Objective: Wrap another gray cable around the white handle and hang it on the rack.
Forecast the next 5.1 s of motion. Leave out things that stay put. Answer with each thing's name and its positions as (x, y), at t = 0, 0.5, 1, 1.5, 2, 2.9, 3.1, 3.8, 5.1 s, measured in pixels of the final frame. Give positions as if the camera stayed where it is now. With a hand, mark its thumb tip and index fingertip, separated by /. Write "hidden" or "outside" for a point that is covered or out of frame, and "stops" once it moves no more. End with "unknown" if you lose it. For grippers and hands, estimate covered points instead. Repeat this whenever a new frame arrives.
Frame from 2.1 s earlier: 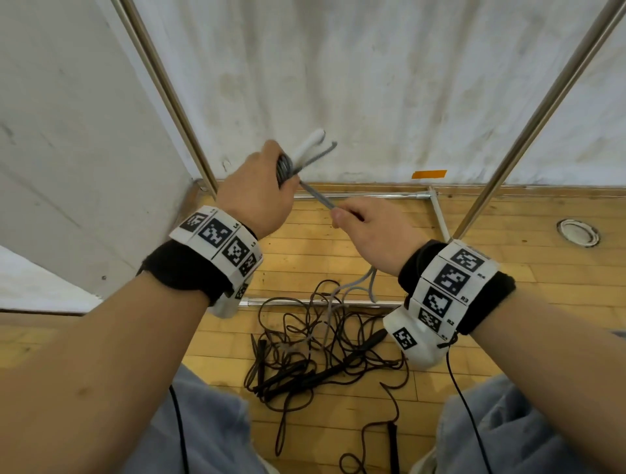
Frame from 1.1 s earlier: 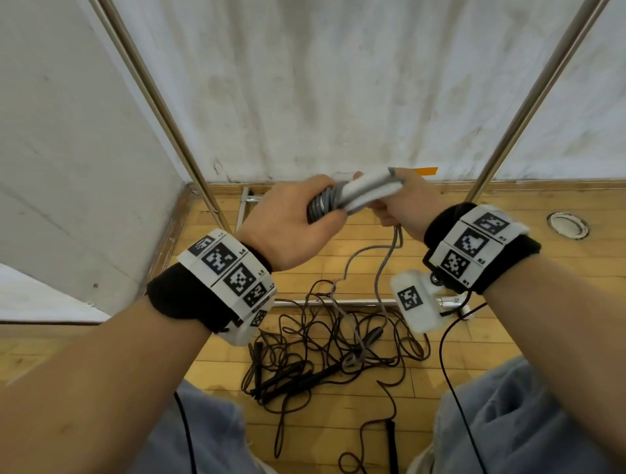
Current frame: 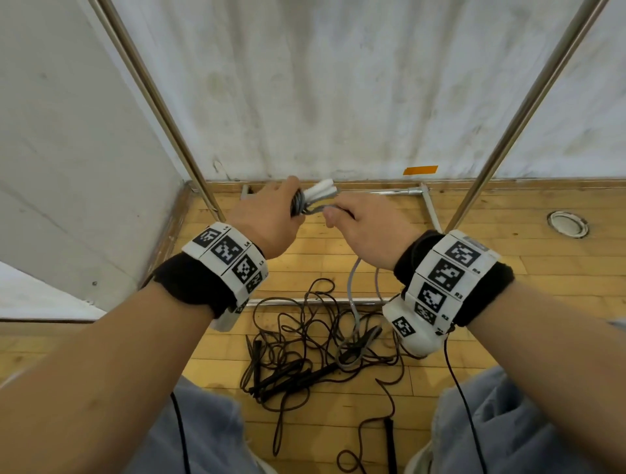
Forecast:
gray jump rope with white handles: (299, 201) (335, 230) (315, 182) (294, 184) (336, 229) (296, 167) (292, 179) (331, 221) (297, 183)
left hand: (303, 212)/(298, 192) (354, 239)/(334, 233) (338, 183)/(329, 182) (305, 189)/(296, 163) (354, 241)/(344, 222) (321, 164)/(306, 156) (306, 180)/(296, 155) (357, 232)/(332, 226) (311, 185)/(294, 174)
right hand: (325, 204)/(330, 225) (346, 175)/(361, 199) (344, 180)/(341, 204) (320, 211)/(340, 236) (343, 179)/(353, 199) (330, 199)/(321, 217) (322, 212)/(331, 229) (338, 182)/(356, 207) (329, 216)/(344, 234)

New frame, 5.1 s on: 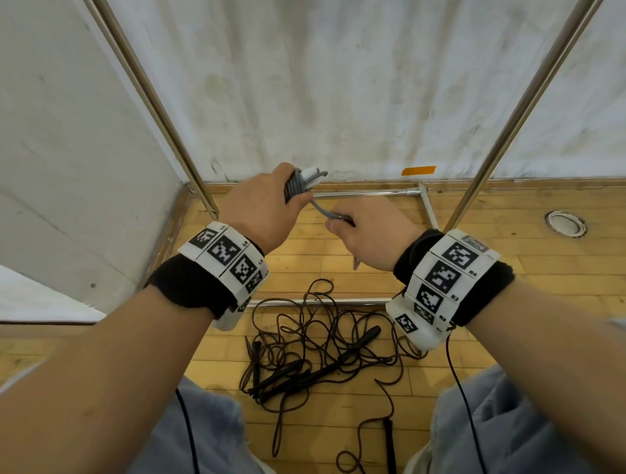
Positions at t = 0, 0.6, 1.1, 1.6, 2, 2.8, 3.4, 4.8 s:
gray jump rope with white handles: (294, 185) (324, 222) (313, 179) (277, 158) (261, 153) (264, 157) (305, 179) (270, 171)
left hand: (309, 186)/(292, 175) (350, 234)/(333, 226) (337, 176)/(334, 188) (301, 137)/(297, 161) (280, 129)/(279, 154) (282, 139)/(280, 144) (321, 169)/(324, 174) (289, 156)/(284, 168)
right hand: (327, 217)/(341, 235) (335, 190)/(341, 208) (341, 169)/(334, 187) (343, 200)/(322, 193) (373, 209)/(352, 198) (354, 228)/(347, 236) (329, 200)/(331, 188) (365, 184)/(356, 171)

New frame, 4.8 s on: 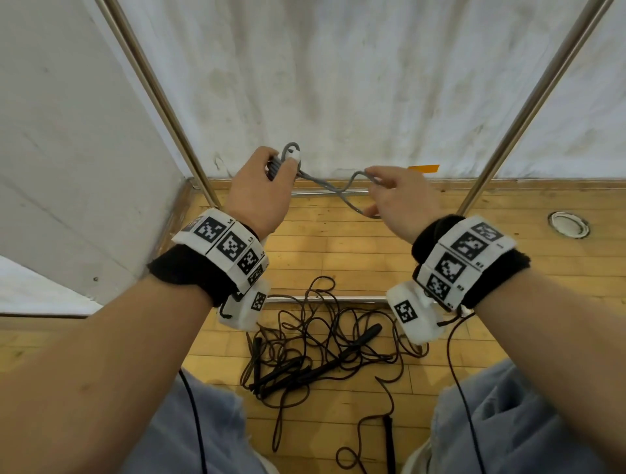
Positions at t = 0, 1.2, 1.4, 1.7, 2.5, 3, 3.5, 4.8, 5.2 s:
gray jump rope with white handles: (276, 167) (278, 165) (271, 166) (261, 171) (341, 242) (329, 208) (300, 196) (308, 194) (298, 170)
left hand: (295, 152)/(289, 164) (297, 153)/(283, 152) (285, 158)/(271, 153) (272, 165)/(257, 163) (363, 249)/(339, 250) (363, 208)/(345, 204) (311, 146)/(311, 166) (322, 138)/(323, 153) (327, 150)/(315, 156)
right hand: (371, 182)/(362, 168) (340, 215)/(333, 217) (334, 206)/(328, 209) (349, 201)/(331, 197) (367, 155)/(350, 162) (355, 176)/(340, 173) (326, 205)/(310, 211) (339, 154)/(331, 182) (321, 184)/(322, 206)

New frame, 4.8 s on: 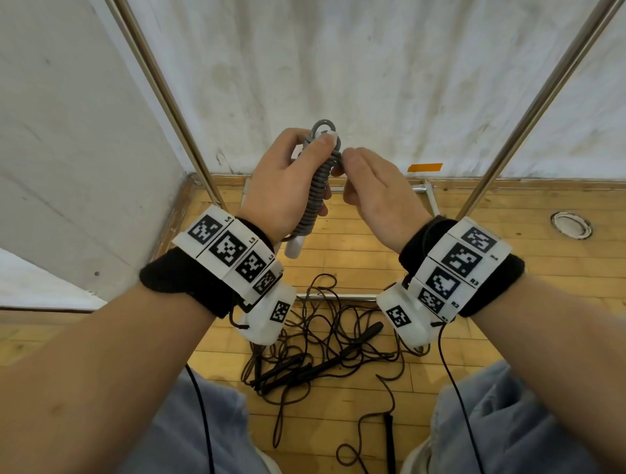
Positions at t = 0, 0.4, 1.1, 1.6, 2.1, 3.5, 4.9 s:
gray jump rope with white handles: (315, 191) (305, 166) (322, 200) (323, 196) (313, 168) (322, 213) (342, 206)
left hand: (330, 133)/(331, 149) (335, 146)/(322, 152) (336, 162)/(312, 154) (331, 161)/(313, 158) (330, 154)/(309, 152) (338, 179)/(343, 169) (350, 158)/(349, 177)
right hand: (347, 150)/(338, 179) (328, 180)/(328, 202) (341, 173)/(340, 193) (337, 168)/(333, 182) (336, 173)/(337, 180) (346, 179)/(347, 179) (364, 179)/(375, 191)

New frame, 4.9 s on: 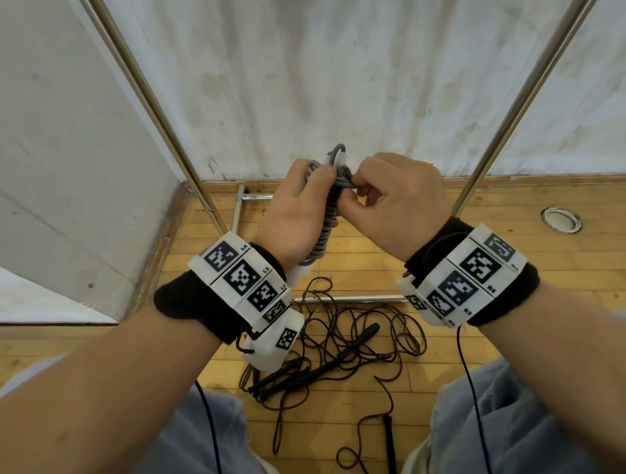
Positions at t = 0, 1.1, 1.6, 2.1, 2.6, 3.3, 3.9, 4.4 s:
gray jump rope with white handles: (328, 210) (325, 185) (322, 186) (308, 189) (329, 197) (332, 220) outside hidden
left hand: (333, 163)/(333, 182) (344, 179)/(332, 163) (355, 179)/(331, 170) (334, 177)/(325, 162) (364, 188)/(345, 195) (344, 148)/(342, 169) outside unknown
right hand: (347, 183)/(359, 195) (363, 166)/(362, 186) (353, 159)/(343, 178) (356, 157)/(348, 179) (365, 158)/(360, 183) (350, 133)/(335, 134) outside unknown

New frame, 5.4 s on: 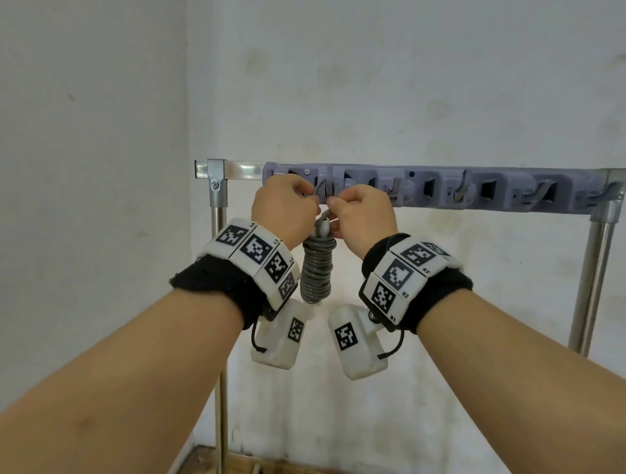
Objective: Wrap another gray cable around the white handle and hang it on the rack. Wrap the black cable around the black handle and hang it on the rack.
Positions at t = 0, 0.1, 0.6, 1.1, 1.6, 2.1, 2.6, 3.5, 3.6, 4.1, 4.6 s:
gray jump rope with white handles: (317, 264) (317, 268) (328, 275) hidden hidden hidden hidden hidden hidden hidden hidden
left hand: (312, 193)/(315, 188) (313, 192)/(315, 190) (311, 254)/(312, 256) outside outside outside outside outside outside outside outside
right hand: (327, 197)/(327, 201) (327, 198)/(328, 201) (361, 274)/(354, 276) outside outside outside outside outside outside outside outside

